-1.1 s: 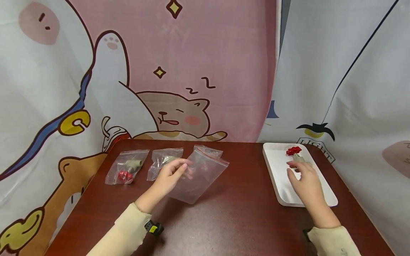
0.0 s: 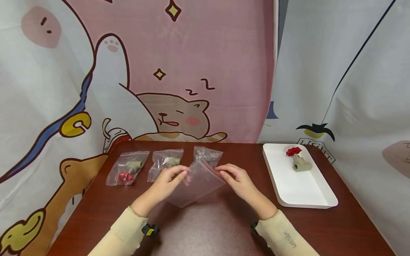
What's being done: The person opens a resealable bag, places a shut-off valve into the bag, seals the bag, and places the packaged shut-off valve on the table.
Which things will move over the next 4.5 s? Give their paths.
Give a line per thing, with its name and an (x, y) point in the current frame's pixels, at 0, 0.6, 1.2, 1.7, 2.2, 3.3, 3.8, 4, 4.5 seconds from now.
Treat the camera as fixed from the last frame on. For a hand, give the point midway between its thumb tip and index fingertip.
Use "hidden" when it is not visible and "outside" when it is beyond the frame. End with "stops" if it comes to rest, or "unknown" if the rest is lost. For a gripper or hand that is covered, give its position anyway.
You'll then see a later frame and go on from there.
clear resealable plastic bag: (195, 183) (196, 183) (197, 192) (198, 193) (199, 194) (198, 195) (197, 196) (197, 196) (189, 194)
left hand: (194, 173) (192, 165) (205, 178) (203, 182) (201, 184) (201, 170) (203, 170) (204, 171) (209, 174)
right hand: (222, 172) (220, 178) (216, 183) (212, 185) (222, 177) (220, 180) (220, 179) (217, 180) (208, 188)

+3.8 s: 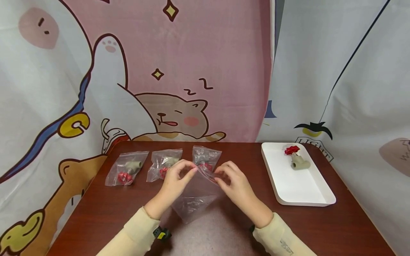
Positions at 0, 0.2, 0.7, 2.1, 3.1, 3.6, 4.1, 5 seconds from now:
clear resealable plastic bag: (196, 195) (196, 195) (188, 193) (193, 185) stops
beige shut-off valve with red handwheel: (297, 158) (297, 158) (297, 158) (297, 158) (295, 157) (294, 158) (292, 162) (290, 164)
right hand: (219, 178) (216, 180) (207, 187) (256, 153) (303, 153) (303, 157) (305, 159) (298, 166)

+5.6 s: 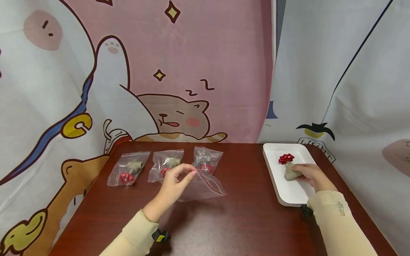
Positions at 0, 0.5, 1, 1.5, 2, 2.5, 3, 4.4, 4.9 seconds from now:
beige shut-off valve with red handwheel: (291, 167) (288, 163) (280, 159) (260, 165) (244, 166) (230, 165) (221, 165) (219, 178) (215, 182)
left hand: (200, 173) (199, 172) (199, 172) (200, 168) (203, 164) (206, 162) (206, 161) (208, 167) (212, 170)
right hand: (300, 167) (296, 160) (292, 156) (271, 163) (252, 164) (239, 163) (230, 165) (228, 177) (223, 179)

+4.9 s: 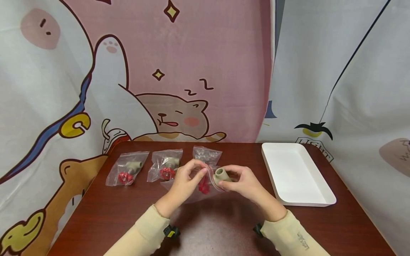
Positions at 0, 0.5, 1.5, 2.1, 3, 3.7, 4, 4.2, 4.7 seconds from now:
clear resealable plastic bag: (193, 184) (195, 185) (199, 185) (201, 186) (205, 188) stops
beige shut-off valve with red handwheel: (215, 181) (209, 183) (205, 188) (206, 189) (205, 196) stops
right hand: (222, 178) (216, 181) (215, 182) (222, 186) (230, 184) (226, 176) (218, 173) stops

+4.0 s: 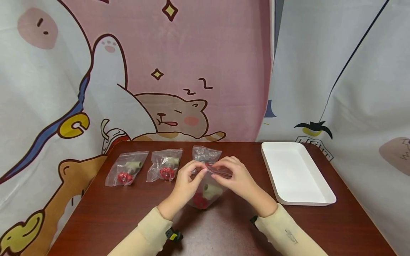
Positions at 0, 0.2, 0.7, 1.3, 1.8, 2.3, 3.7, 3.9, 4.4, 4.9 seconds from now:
right hand: (217, 173) (215, 174) (216, 174) (220, 177) (223, 178) (224, 179) (230, 181) (232, 181) (237, 182) (239, 183)

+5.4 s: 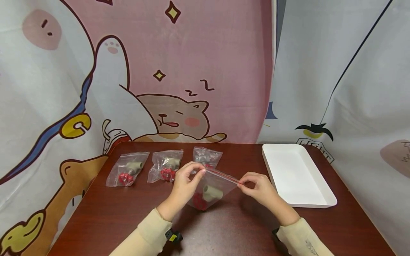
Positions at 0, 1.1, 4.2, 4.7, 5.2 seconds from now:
clear resealable plastic bag: (208, 189) (214, 188) (240, 175) (237, 177) (238, 178)
beige shut-off valve with red handwheel: (208, 197) (212, 197) (243, 182) (240, 181) (241, 180)
left hand: (210, 171) (211, 191) (236, 170) (234, 169) (247, 185)
right hand: (244, 186) (246, 184) (336, 187) stops

